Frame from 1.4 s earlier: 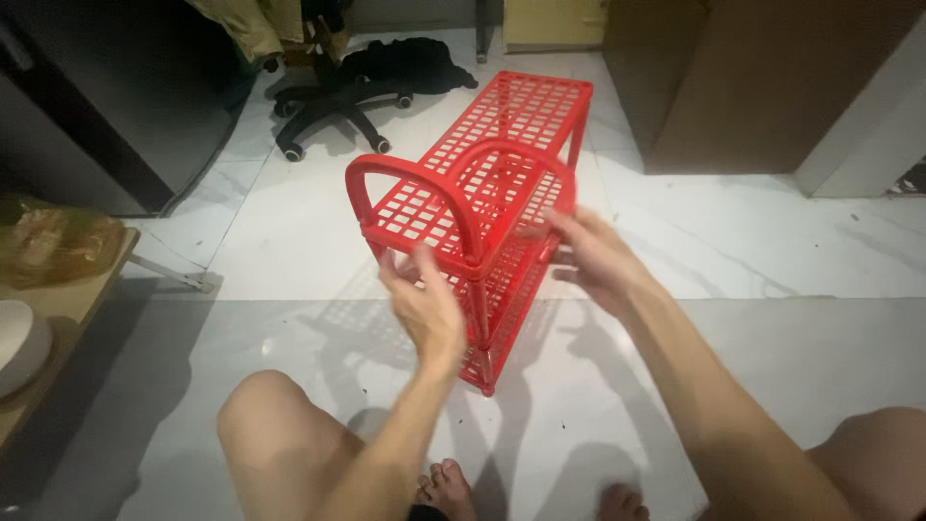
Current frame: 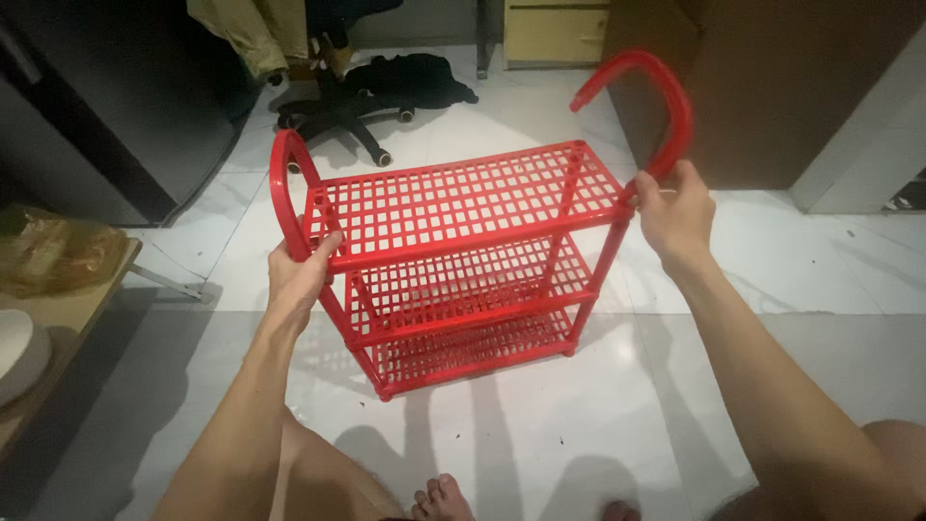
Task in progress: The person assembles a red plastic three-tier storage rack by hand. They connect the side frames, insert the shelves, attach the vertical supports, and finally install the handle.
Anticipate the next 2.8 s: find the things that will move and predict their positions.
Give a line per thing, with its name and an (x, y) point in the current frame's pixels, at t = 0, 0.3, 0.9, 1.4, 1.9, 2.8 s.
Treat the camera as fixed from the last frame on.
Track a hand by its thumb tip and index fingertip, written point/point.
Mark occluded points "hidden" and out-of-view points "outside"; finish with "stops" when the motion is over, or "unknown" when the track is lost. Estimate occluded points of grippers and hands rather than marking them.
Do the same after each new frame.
red U-shaped plastic handle: (654, 68) (643, 82) (621, 103) stops
left hand: (337, 236)/(328, 238) (335, 237)/(328, 235) (334, 239)/(299, 238) (334, 239)/(318, 238) (334, 235)/(320, 237) (456, 275)/(416, 235)
right hand: (644, 177)/(651, 177) (638, 184)/(648, 181) (630, 194)/(647, 184) (619, 201)/(639, 187) (614, 205)/(605, 212) (588, 257)/(573, 251)

